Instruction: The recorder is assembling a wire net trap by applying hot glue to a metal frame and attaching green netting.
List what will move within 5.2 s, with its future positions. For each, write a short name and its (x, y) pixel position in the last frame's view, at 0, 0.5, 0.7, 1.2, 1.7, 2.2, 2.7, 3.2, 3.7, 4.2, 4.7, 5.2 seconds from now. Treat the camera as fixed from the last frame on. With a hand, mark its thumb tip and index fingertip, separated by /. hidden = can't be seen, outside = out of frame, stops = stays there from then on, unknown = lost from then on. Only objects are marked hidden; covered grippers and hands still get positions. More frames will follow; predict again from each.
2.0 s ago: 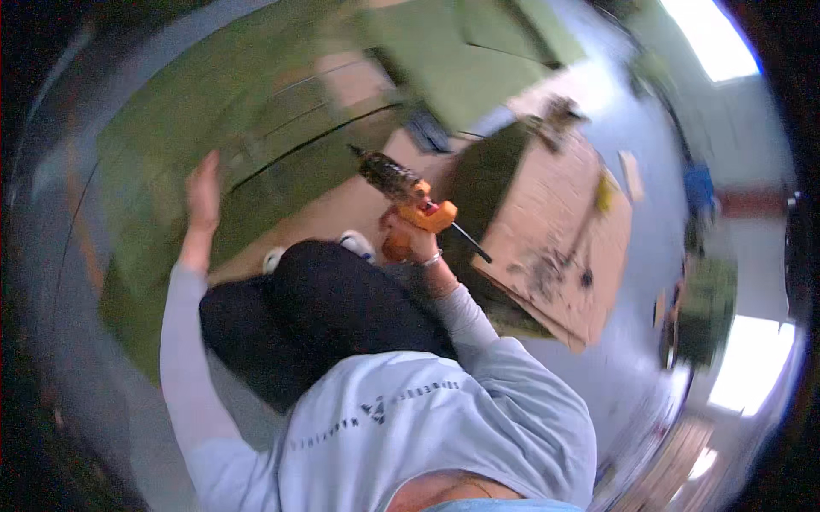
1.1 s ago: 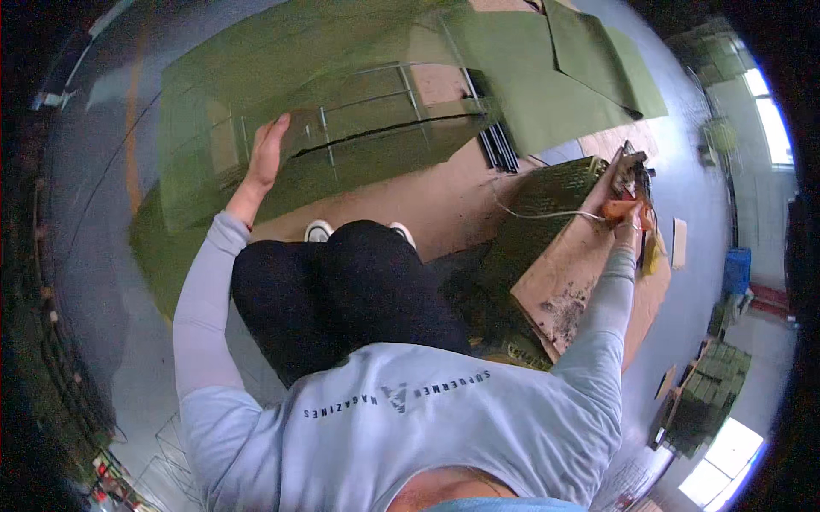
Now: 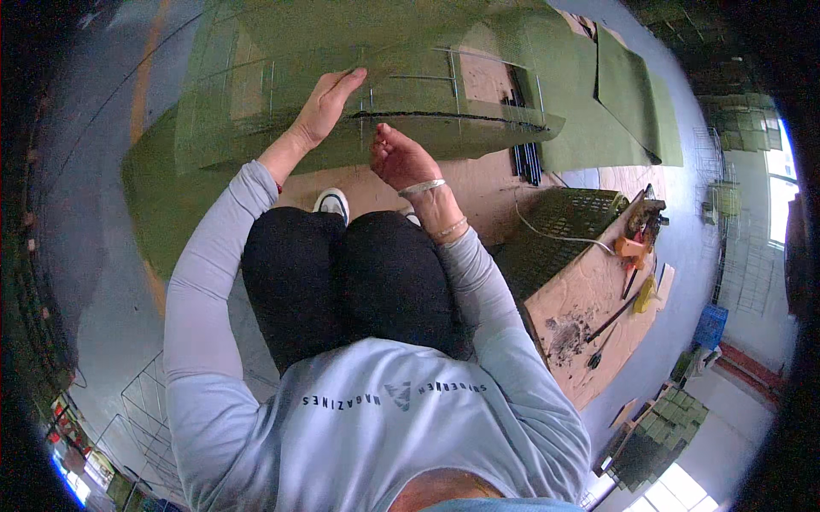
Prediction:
translucent green netting sheet: (327, 58) (327, 58) (328, 58) (330, 54) (324, 51) (357, 35) (395, 39) (403, 43) (428, 45) (422, 48) (418, 53) (409, 53)
left hand: (356, 78)/(363, 72) (360, 74)/(367, 76) (356, 78)/(364, 70) (357, 82)/(363, 74) (347, 74)/(354, 77) (364, 84)/(361, 89) (379, 108)/(388, 98) (374, 113)/(378, 109) (370, 111)/(376, 107) (374, 115)/(378, 112) (374, 126)/(382, 123) (378, 137)/(383, 130)
right hand: (388, 128)/(383, 131) (383, 120)/(382, 128) (381, 121)/(382, 127) (409, 136)/(408, 142) (461, 208)/(470, 216) (587, 119)/(549, 114) (573, 123)/(568, 129) (548, 137)/(542, 138) (542, 137)/(535, 138) (531, 137)/(526, 138) (530, 136)/(529, 138) (516, 127)/(512, 131)

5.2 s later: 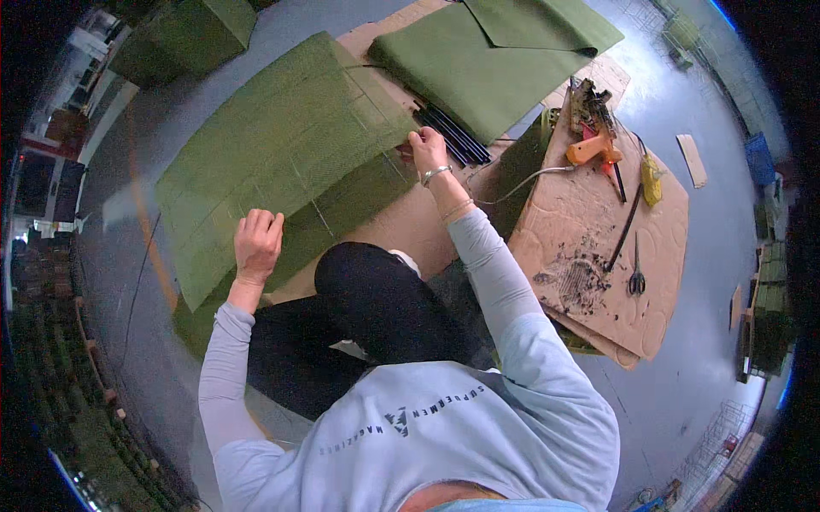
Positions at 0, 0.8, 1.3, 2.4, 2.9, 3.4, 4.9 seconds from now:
translucent green netting sheet: (275, 156) (289, 147) (293, 143) (289, 143) (291, 144) (291, 143) (284, 149)
left hand: (282, 225)/(281, 219) (403, 144)/(412, 151) (407, 145)/(415, 151) (389, 152)/(399, 163) (385, 153)/(395, 165) (374, 159)/(383, 172) (376, 159)/(385, 174)

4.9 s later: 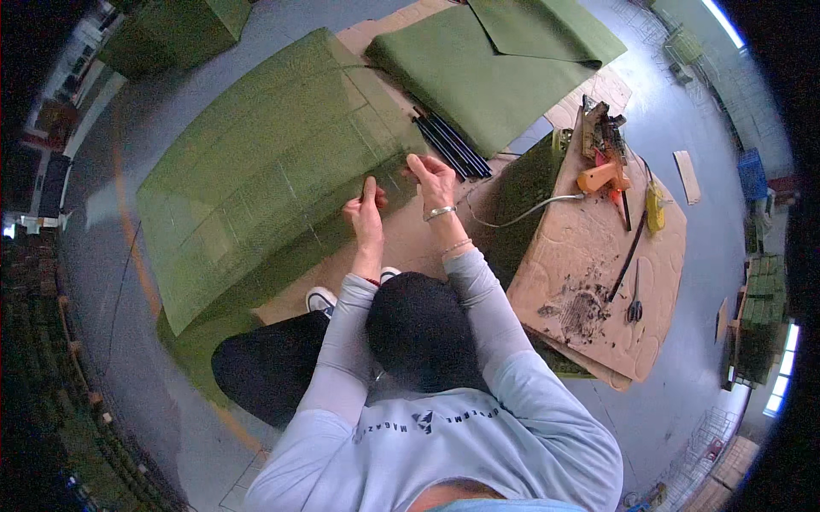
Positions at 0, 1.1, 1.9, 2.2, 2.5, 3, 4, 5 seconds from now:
translucent green netting sheet: (272, 164) (277, 158) (270, 166) (266, 168) (268, 167) (260, 173) (256, 185) (250, 185)
left hand: (374, 178)/(383, 194) (386, 179)/(385, 170) (372, 183)/(380, 196) (371, 190)/(375, 215) (369, 187)/(375, 216) (351, 193)/(367, 209) (334, 203)/(347, 214) (328, 213)/(345, 230)

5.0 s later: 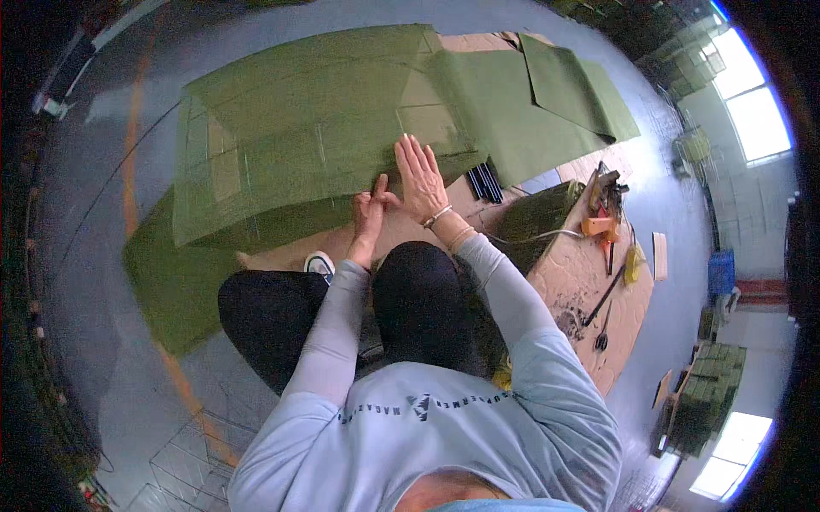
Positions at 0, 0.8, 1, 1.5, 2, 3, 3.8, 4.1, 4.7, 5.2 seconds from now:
translucent green netting sheet: (320, 125) (318, 126) (308, 131) (308, 130) (307, 130) (305, 132) (297, 135) (302, 132) (295, 136) (300, 131)
left hand: (383, 178)/(387, 200) (362, 182)/(365, 211) (361, 184)/(367, 199) (343, 184)/(350, 212) (346, 185)/(350, 209) (333, 187)/(341, 209) (311, 189)/(323, 211) (314, 192)/(317, 219) (299, 194)/(311, 210) (301, 194)/(314, 213)
right hand: (381, 196)/(401, 143) (387, 196)/(401, 143) (365, 202)/(383, 145) (357, 206)/(375, 147) (354, 207)/(370, 147) (348, 198)/(363, 144) (329, 210)/(339, 154) (333, 208)/(341, 155) unknown

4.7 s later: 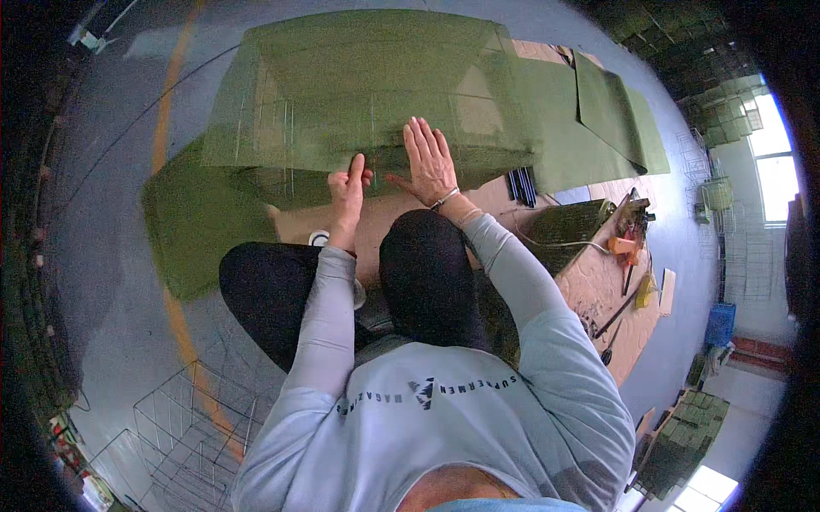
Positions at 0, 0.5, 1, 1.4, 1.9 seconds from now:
translucent green netting sheet: (369, 100) (376, 96) (381, 95) (374, 92) (410, 97)

